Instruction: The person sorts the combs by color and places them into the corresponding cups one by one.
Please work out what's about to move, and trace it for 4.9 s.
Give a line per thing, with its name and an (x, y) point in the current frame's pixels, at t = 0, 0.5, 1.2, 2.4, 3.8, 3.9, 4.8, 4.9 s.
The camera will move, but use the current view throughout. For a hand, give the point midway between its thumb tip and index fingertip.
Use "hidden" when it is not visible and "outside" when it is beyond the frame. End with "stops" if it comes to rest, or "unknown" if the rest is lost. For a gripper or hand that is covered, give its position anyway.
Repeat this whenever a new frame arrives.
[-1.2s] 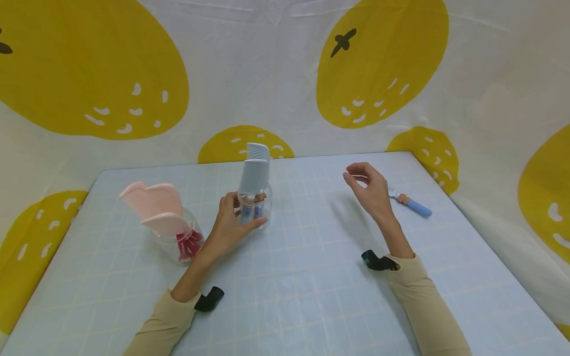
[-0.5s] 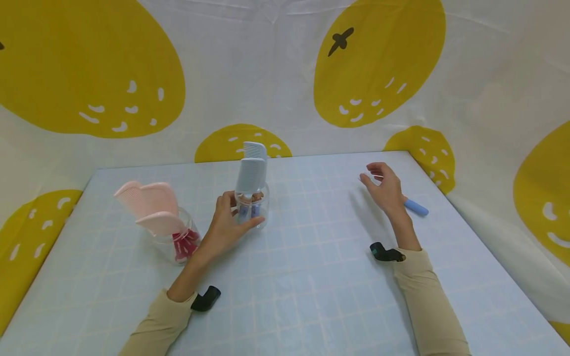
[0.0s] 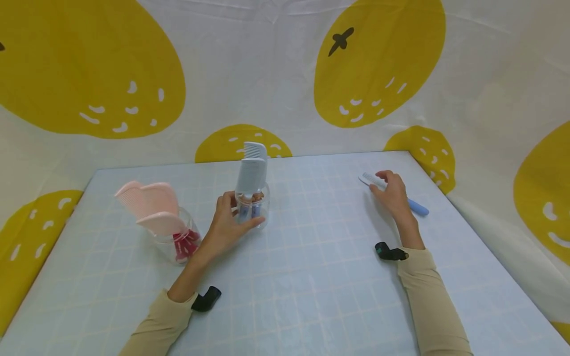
light blue comb with blue figurine handle: (393, 194) (393, 194) (393, 195) (380, 176) (331, 157) (328, 156) (289, 155) (285, 157)
right hand: (376, 180) (383, 187) (392, 192) (379, 170) (334, 156) (330, 156) (289, 157) (287, 158)

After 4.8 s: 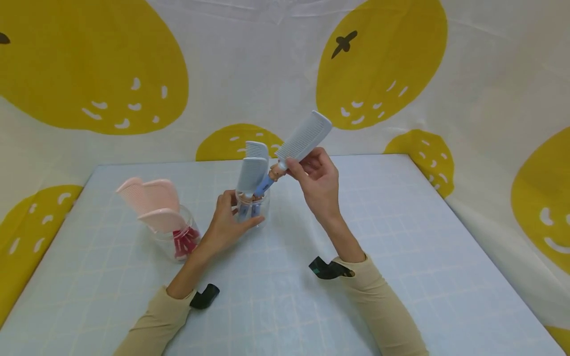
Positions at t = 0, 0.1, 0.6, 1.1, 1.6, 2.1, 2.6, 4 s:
light blue comb with blue figurine handle: (290, 155) (287, 157) (271, 169) (258, 180) (256, 183) (250, 195) stops
left hand: (249, 205) (249, 205) (249, 205) (250, 206) (250, 206) (250, 206) (248, 206) (218, 265)
right hand: (291, 157) (289, 158) (275, 167) (262, 178) (258, 181) (253, 189) (258, 193) (309, 218)

